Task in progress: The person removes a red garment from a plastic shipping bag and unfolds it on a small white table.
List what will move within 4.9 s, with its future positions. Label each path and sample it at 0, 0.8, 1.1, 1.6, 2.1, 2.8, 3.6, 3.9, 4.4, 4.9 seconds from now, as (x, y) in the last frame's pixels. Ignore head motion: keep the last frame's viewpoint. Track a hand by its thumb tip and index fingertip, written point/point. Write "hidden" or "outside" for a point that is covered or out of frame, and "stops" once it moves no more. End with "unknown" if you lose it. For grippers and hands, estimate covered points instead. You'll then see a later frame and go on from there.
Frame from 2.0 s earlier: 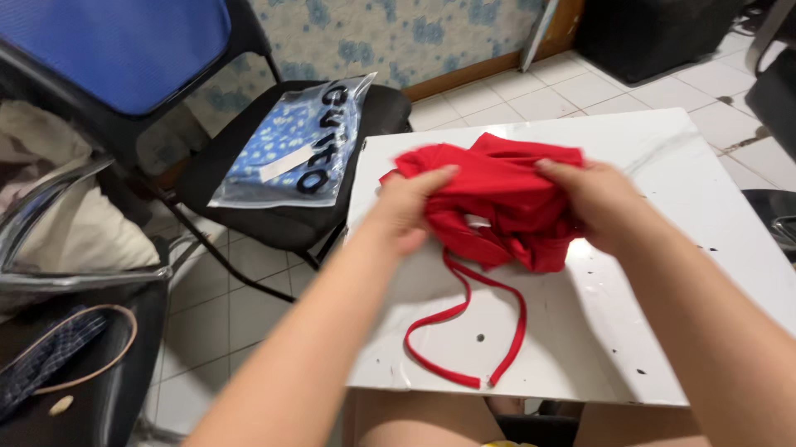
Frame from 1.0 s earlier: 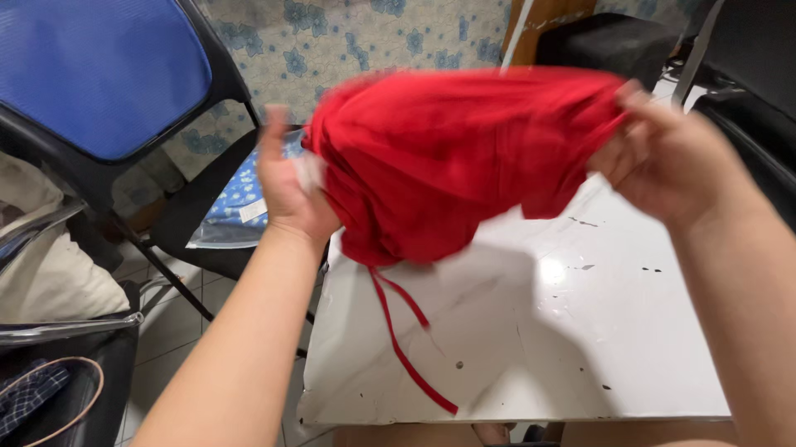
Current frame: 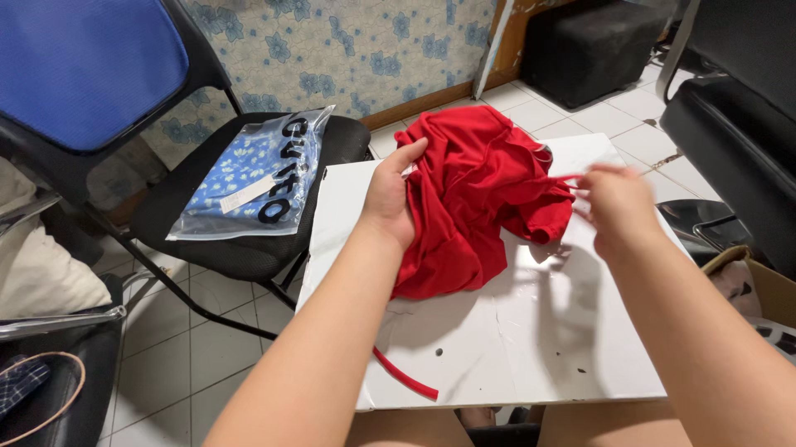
red garment with straps: (470, 196) (451, 205) (466, 183) (455, 175) (441, 177) (405, 167) (422, 180) (445, 184) (466, 137) (456, 200)
left hand: (420, 137)/(445, 134) (410, 164)/(421, 162) (341, 124)/(383, 133) (326, 132)/(334, 113) (353, 179)/(356, 166) (342, 199)/(327, 184) (334, 183)/(341, 170) (330, 201)/(329, 204) (346, 151)/(336, 126) (361, 216)/(357, 213)
right hand: (583, 179)/(587, 169) (549, 127)/(528, 136) (605, 122)/(592, 128) (568, 151)/(569, 116) (452, 194)/(455, 171) (405, 221)/(410, 189) (519, 194)/(505, 166) (556, 174)/(540, 161) (612, 169)/(592, 151) (542, 237)/(530, 225)

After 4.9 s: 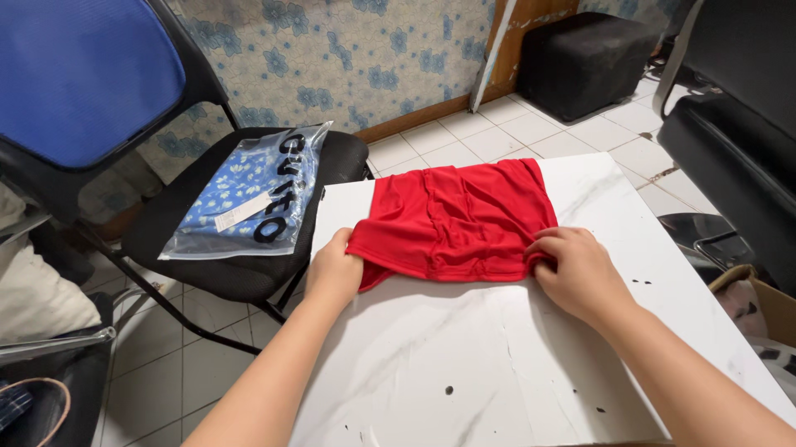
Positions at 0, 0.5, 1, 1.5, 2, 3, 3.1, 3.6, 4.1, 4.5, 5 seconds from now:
red garment with straps: (458, 223) (481, 198) (479, 221) (476, 239) (478, 236) (466, 253) (453, 194) (438, 241) (451, 224) (457, 261) (445, 236)
left hand: (359, 240)/(355, 236) (345, 193)/(346, 177) (383, 239)/(387, 233) (457, 246)/(424, 215) (448, 215)/(441, 200) (435, 211)/(448, 210) (409, 158)/(441, 157) (397, 171)/(427, 171) (329, 167)/(392, 174) (432, 226)/(444, 225) (407, 173)/(436, 179)
right hand: (549, 263)/(536, 249) (634, 183)/(616, 182) (433, 284)/(434, 245) (474, 169)/(477, 178) (482, 184)/(466, 169) (513, 171)/(530, 163) (515, 137)/(534, 105) (462, 210)/(459, 213) (553, 154)/(554, 145) (483, 226)/(472, 227) (446, 197)/(439, 205)

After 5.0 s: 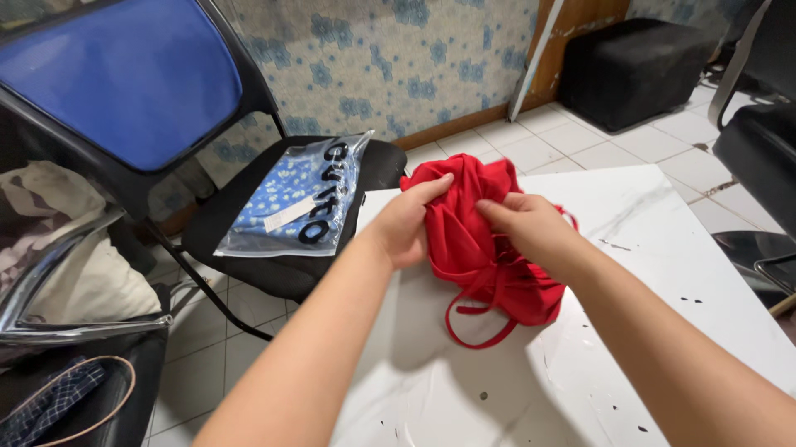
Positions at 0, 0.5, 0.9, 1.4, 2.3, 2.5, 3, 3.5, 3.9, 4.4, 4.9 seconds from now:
red garment with straps: (483, 238) (469, 189) (437, 236) (455, 219) (447, 183) (458, 187) (502, 174) (516, 195) (511, 184) (479, 174) (504, 196)
left hand: (448, 176)/(476, 183) (326, 124)/(340, 126) (422, 227)/(434, 220) (390, 163)/(423, 167) (421, 181)/(449, 173) (428, 207)/(433, 194) (410, 157)/(406, 149) (419, 233)/(419, 213) (392, 211)/(374, 175) (423, 177)/(429, 176) (374, 187)/(383, 178)
right hand: (485, 200)/(477, 209) (575, 90)/(578, 93) (473, 227)/(489, 212) (526, 222)/(516, 227) (493, 208)/(480, 173) (527, 175)/(518, 171) (629, 147)/(630, 155) (624, 174)/(597, 177) (595, 159)/(539, 173) (543, 143)/(508, 143) (644, 191)/(619, 188)

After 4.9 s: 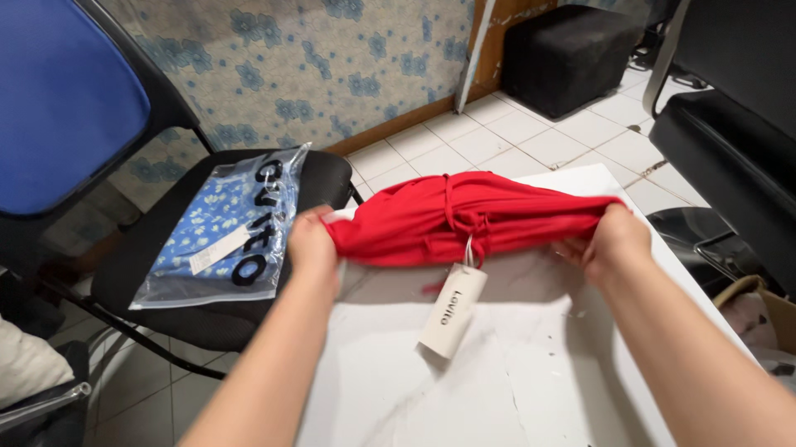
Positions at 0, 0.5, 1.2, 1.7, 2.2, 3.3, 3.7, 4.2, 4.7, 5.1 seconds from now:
red garment with straps: (463, 221) (444, 228) (448, 260) (440, 232) (446, 247) (441, 259) (419, 262) (430, 213) (419, 238) (414, 255)
left hand: (318, 219)/(328, 207) (328, 216)/(333, 205) (334, 314)/(326, 309) (347, 310)/(343, 284) (349, 306)/(341, 305) (324, 293)/(301, 286) (448, 315)/(425, 306) (460, 229)/(450, 218) (460, 332)/(449, 280) (376, 304)/(369, 289)
right hand: (609, 210)/(583, 206) (546, 180)/(532, 178) (427, 338)/(425, 290) (467, 271)/(462, 245) (454, 309)/(468, 294) (486, 290)/(504, 262) (446, 291)/(465, 263) (466, 264)/(453, 260) (407, 286)/(409, 280) (445, 236)/(441, 213)

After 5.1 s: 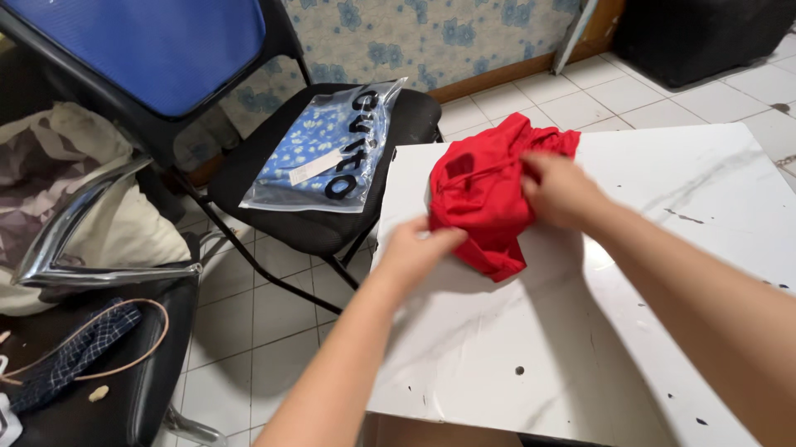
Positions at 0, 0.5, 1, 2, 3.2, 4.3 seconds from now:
red garment with straps: (491, 189) (476, 250) (481, 295) (527, 51) (527, 172) (553, 191)
left hand: (452, 225)/(445, 215) (532, 217)/(530, 190) (484, 243)/(452, 234) outside (439, 218)/(434, 208) (520, 171)/(501, 139)
right hand: (524, 175)/(523, 155) (520, 267)/(510, 231) (505, 234)/(520, 204) outside (543, 220)/(548, 186) (563, 108)/(553, 115)

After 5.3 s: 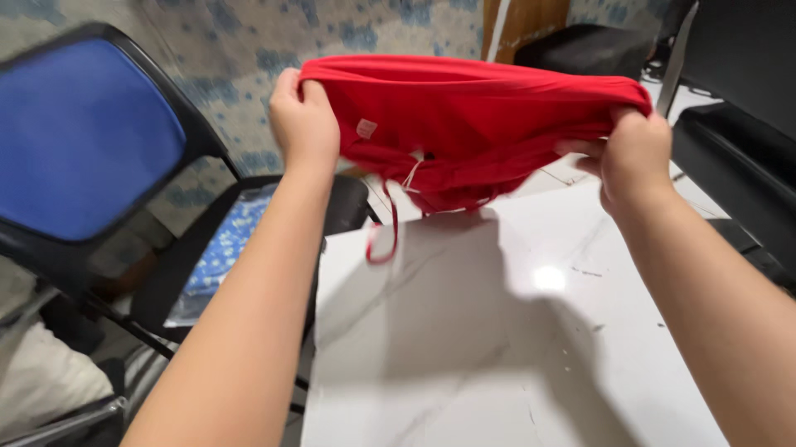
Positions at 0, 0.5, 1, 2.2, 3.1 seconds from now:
red garment with straps: (466, 127) (464, 237) (456, 218) (461, 195) (472, 119)
left hand: (312, 90)/(317, 94) (376, 292)/(363, 277) (359, 223)/(370, 220) (347, 200)/(355, 193) (337, 110)/(366, 107)
right hand: (614, 125)/(594, 102) (540, 288)/(544, 265) (545, 217)/(556, 207) (598, 145)/(583, 140) (571, 95)/(562, 83)

